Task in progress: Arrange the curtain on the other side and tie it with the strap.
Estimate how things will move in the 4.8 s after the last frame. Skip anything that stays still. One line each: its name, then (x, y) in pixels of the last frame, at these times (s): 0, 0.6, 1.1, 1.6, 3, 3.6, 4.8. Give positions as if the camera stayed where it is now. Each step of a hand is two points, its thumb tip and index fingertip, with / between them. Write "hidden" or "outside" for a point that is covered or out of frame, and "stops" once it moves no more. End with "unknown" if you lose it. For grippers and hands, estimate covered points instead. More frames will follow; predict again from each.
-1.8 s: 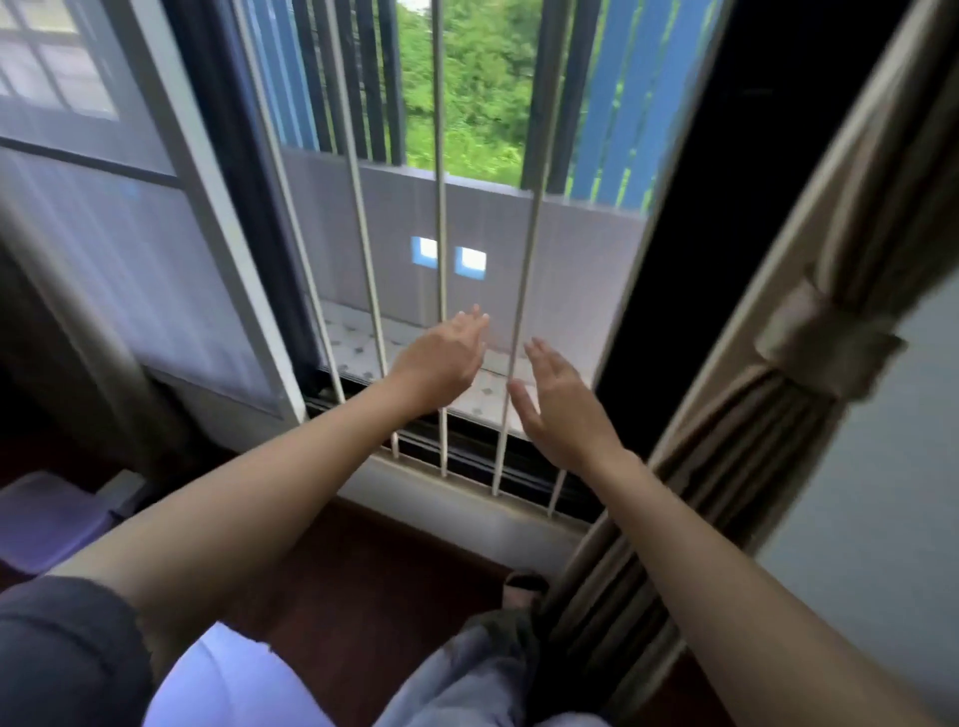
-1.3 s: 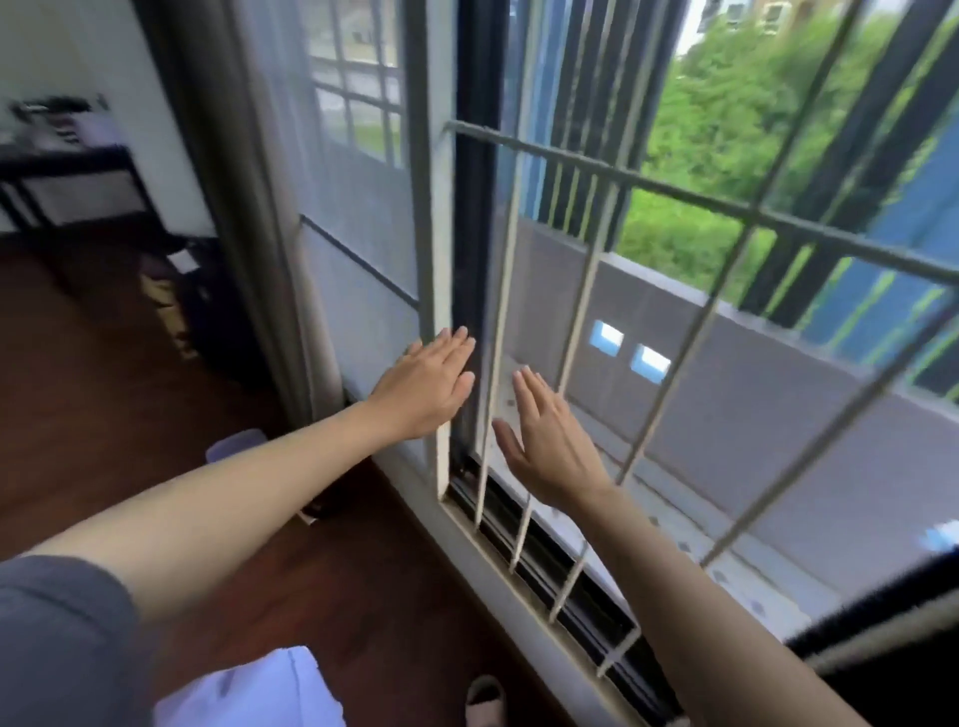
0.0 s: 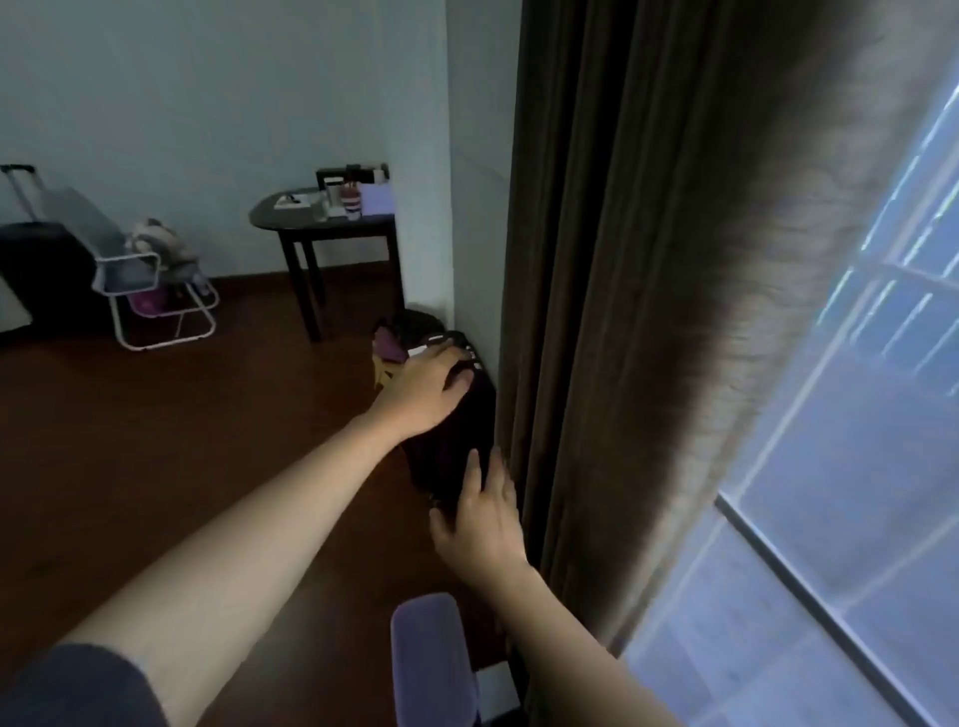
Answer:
brown pleated curtain: (629, 330) (601, 336) (610, 350) (599, 368) (620, 386) (624, 395) (626, 394)
left hand: (467, 368)/(468, 349) (520, 311)/(530, 298) (507, 308)/(541, 294) (519, 326)/(527, 328) (537, 351)/(521, 343) (529, 344)/(556, 310) (551, 341)/(562, 345)
right hand: (435, 499)/(476, 438) (470, 376)/(514, 357) (484, 405)/(523, 380) (476, 404)/(512, 382) (498, 445)/(505, 425) (540, 432)/(576, 411) (555, 423)/(581, 404)

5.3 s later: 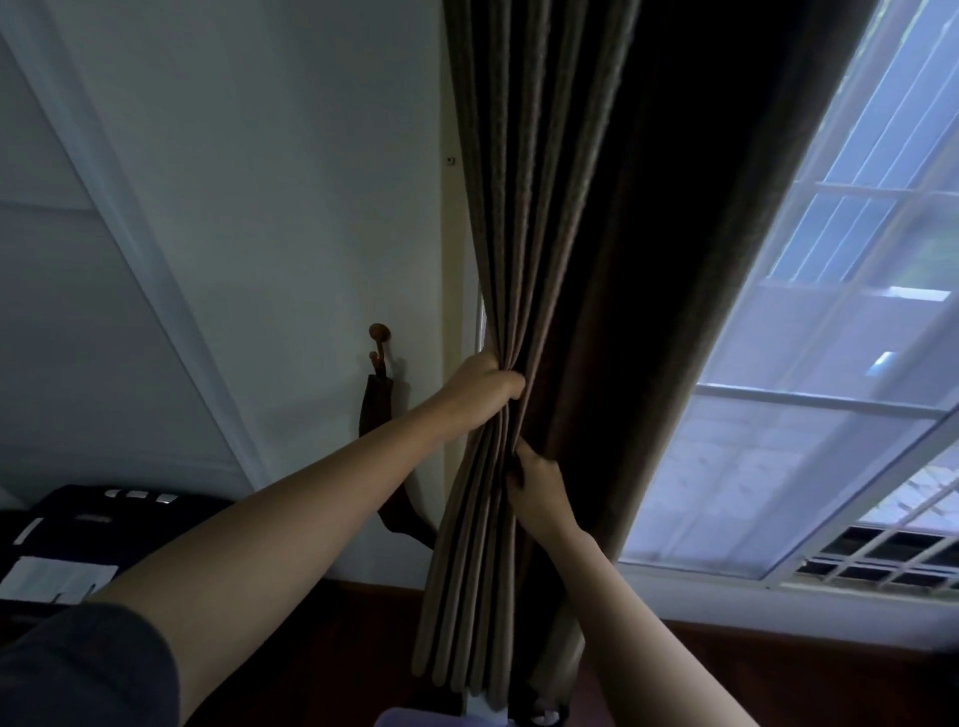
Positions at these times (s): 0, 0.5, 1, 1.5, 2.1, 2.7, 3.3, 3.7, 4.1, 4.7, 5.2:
brown pleated curtain: (569, 360) (557, 356) (490, 340) (502, 340) (479, 310) (493, 329) (498, 333) (323, 312) (247, 302) (319, 302) (449, 292)
brown fabric tieback strap: (391, 492) (391, 492) (391, 492) (391, 492) (391, 492) (391, 492) (391, 492) (391, 492) (372, 449) (490, 445) (534, 392)
left hand: (530, 389)/(528, 388) (491, 357)/(506, 364) (487, 355)/(499, 348) (524, 373)/(507, 373) (462, 358)/(478, 337) (482, 377)/(496, 368) (537, 374)/(516, 356) (357, 343)/(346, 307) (281, 325)/(273, 293) (353, 320)/(335, 298) (479, 323)/(450, 314)
right hand: (508, 473)/(491, 445) (617, 378)/(687, 344) (497, 444)/(479, 392) (474, 470)/(469, 398) (531, 315)/(501, 295) (515, 373)/(489, 351) (485, 406)/(469, 383) (452, 392)/(432, 388) (357, 409)/(359, 409) (458, 404)/(460, 376) (508, 371)/(517, 374)

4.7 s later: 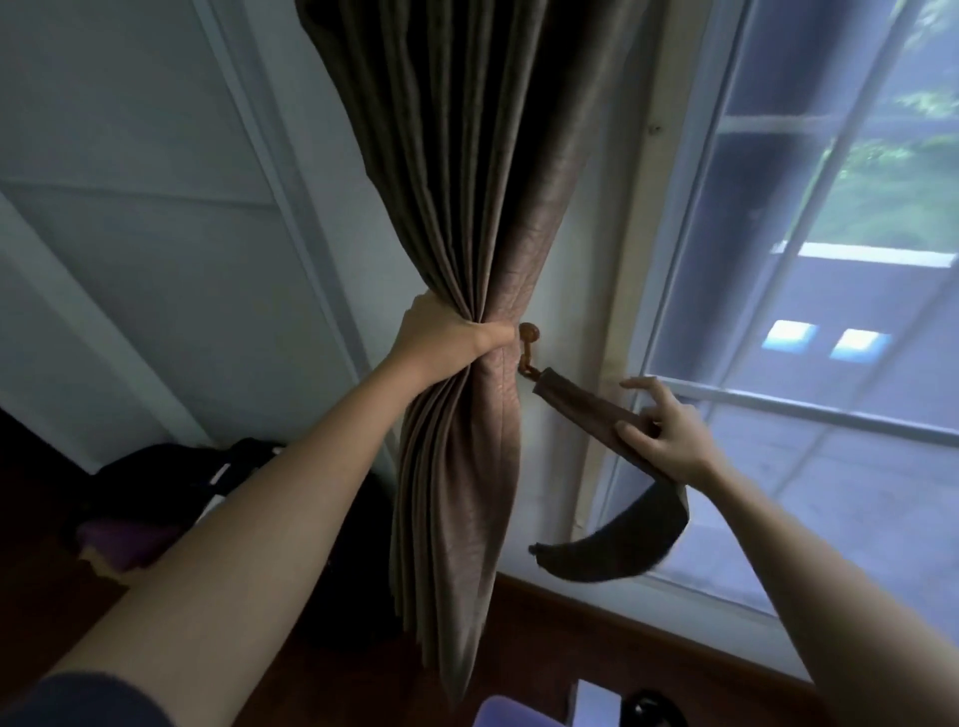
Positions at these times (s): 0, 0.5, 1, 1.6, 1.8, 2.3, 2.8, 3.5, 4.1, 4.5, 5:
brown pleated curtain: (479, 307) (629, 298) (691, 311) (703, 317) (706, 317) (675, 327) (679, 328) (682, 330) (682, 320) (678, 318) (666, 314)
brown fabric tieback strap: (662, 487) (747, 438) (708, 500) (638, 423) (631, 407) (644, 430) (667, 436) (669, 460) (671, 449) (666, 447) (650, 442)
left hand: (517, 332)/(494, 302) (668, 341)/(625, 324) (727, 352)/(686, 330) (738, 381)/(713, 366) (725, 384)/(720, 368) (602, 393)/(610, 393) (625, 346)/(625, 349) (671, 458)/(684, 415) (627, 415)/(645, 386) (639, 397)/(649, 407) (604, 404)/(611, 417)
right hand: (619, 427)/(621, 392) (696, 400)/(706, 403) (701, 420)/(678, 423) (643, 396)/(697, 406) (646, 384)/(686, 377) (630, 404)/(659, 390) (635, 423)/(659, 400) (698, 427)/(688, 377) (705, 404)/(749, 420) (703, 408)/(710, 397) (697, 430)/(713, 440)

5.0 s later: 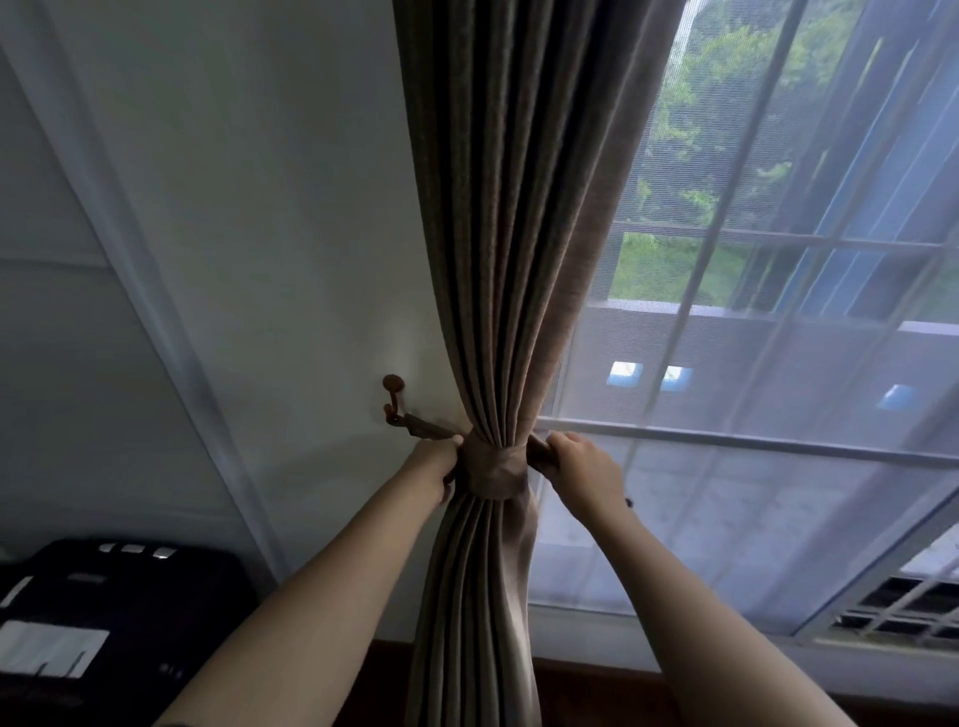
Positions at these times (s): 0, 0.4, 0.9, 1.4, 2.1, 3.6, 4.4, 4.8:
brown pleated curtain: (505, 360) (503, 371) (507, 375) (504, 374) (503, 383) (484, 364) stops
brown fabric tieback strap: (496, 468) (504, 475) (518, 468) (511, 469) (484, 463) (467, 441) (461, 433) (457, 432)
left hand: (462, 441)/(470, 452) (479, 451)/(483, 450) (516, 453)/(486, 466) (494, 483)/(494, 473) (466, 468)/(447, 470) (386, 399)/(388, 407) (391, 421)/(390, 422) (393, 431)/(393, 418)
right hand: (536, 454)/(550, 460) (556, 498)/(567, 508) (521, 541)/(541, 556) (469, 634)/(458, 566) (447, 475)/(482, 449) (437, 489)/(488, 465) (430, 434)/(480, 403) (427, 445)/(490, 401)

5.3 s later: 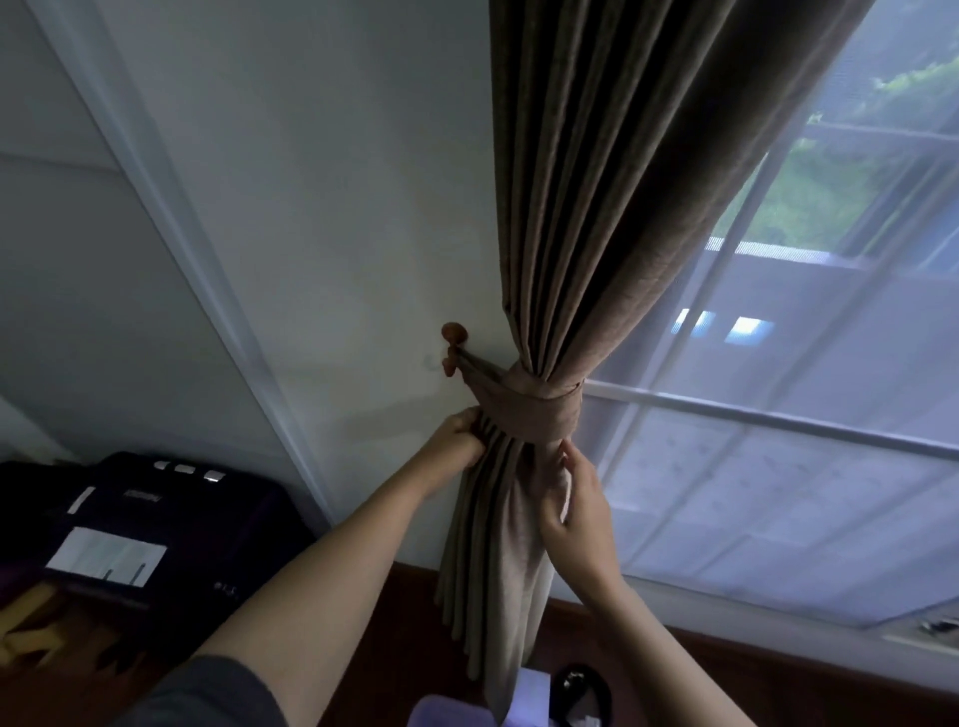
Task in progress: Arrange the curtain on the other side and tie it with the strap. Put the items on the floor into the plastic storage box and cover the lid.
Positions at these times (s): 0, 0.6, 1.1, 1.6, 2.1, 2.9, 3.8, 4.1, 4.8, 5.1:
brown pleated curtain: (557, 330) (519, 332) (529, 333) (540, 334) (567, 331) (477, 612) stops
purple plastic storage box: (450, 715) (450, 715) (450, 715) (450, 715) (450, 715) (450, 715) outside outside outside outside
purple plastic lid: (450, 712) (450, 712) (450, 712) (450, 712) (450, 712) (450, 712) outside outside outside outside
left hand: (474, 451)/(504, 422) (475, 485)/(470, 485) (463, 480)/(452, 487) (467, 493)/(453, 494) (455, 510)/(448, 509) outside outside outside outside outside
right hand: (546, 487)/(562, 432) (516, 468)/(510, 426) (515, 466)/(506, 450) (523, 489)/(531, 486) (548, 524)/(552, 517) outside outside outside outside outside

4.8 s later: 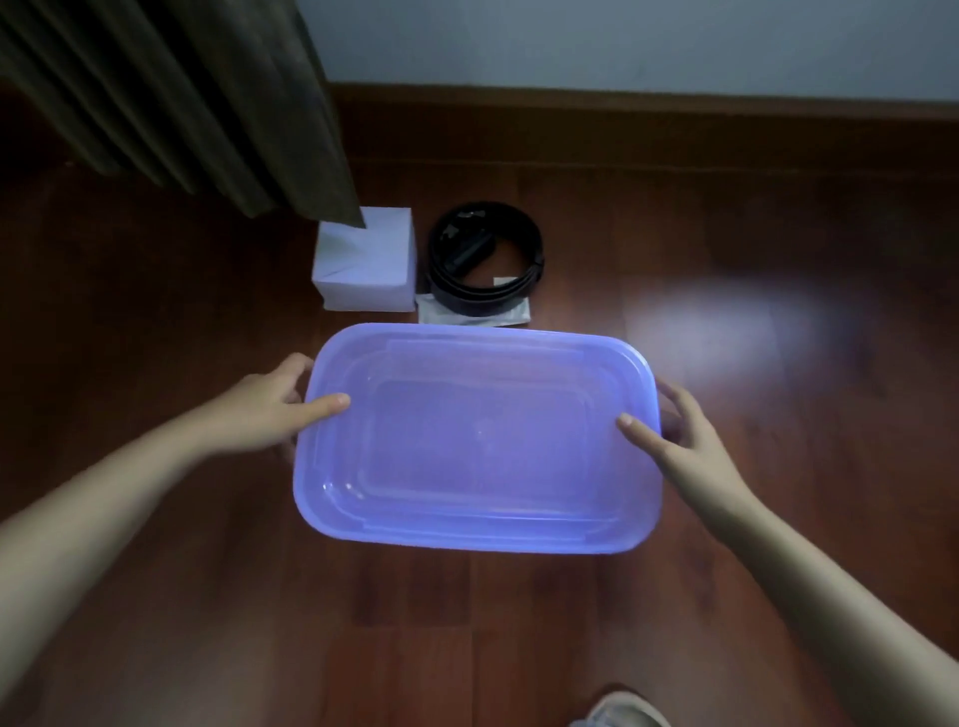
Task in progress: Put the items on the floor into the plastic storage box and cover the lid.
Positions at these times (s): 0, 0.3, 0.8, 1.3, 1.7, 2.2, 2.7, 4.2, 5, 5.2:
purple plastic lid: (478, 435) (476, 431) (473, 437) (475, 432) (681, 326) (716, 381) (696, 373) stops
small white cardboard box: (366, 261) (366, 261) (366, 261) (366, 261) (366, 261) (366, 261) (366, 261) (357, 284) (451, 385) (464, 393)
left hand: (358, 403)/(330, 376) (371, 360)/(339, 352) (351, 368)/(322, 370) (347, 353)/(322, 351) (437, 276)/(438, 272) (509, 400)/(517, 323) (412, 256)/(355, 222) (347, 305)/(314, 292) (409, 389)/(424, 328) (394, 399)/(447, 384)
right hand: (615, 421)/(639, 379) (611, 402)/(632, 370) (610, 396)/(633, 363) (619, 394)/(646, 360) (846, 390)/(846, 392) (783, 464)/(811, 487) (686, 397)/(723, 382) (634, 447)/(642, 369) stops

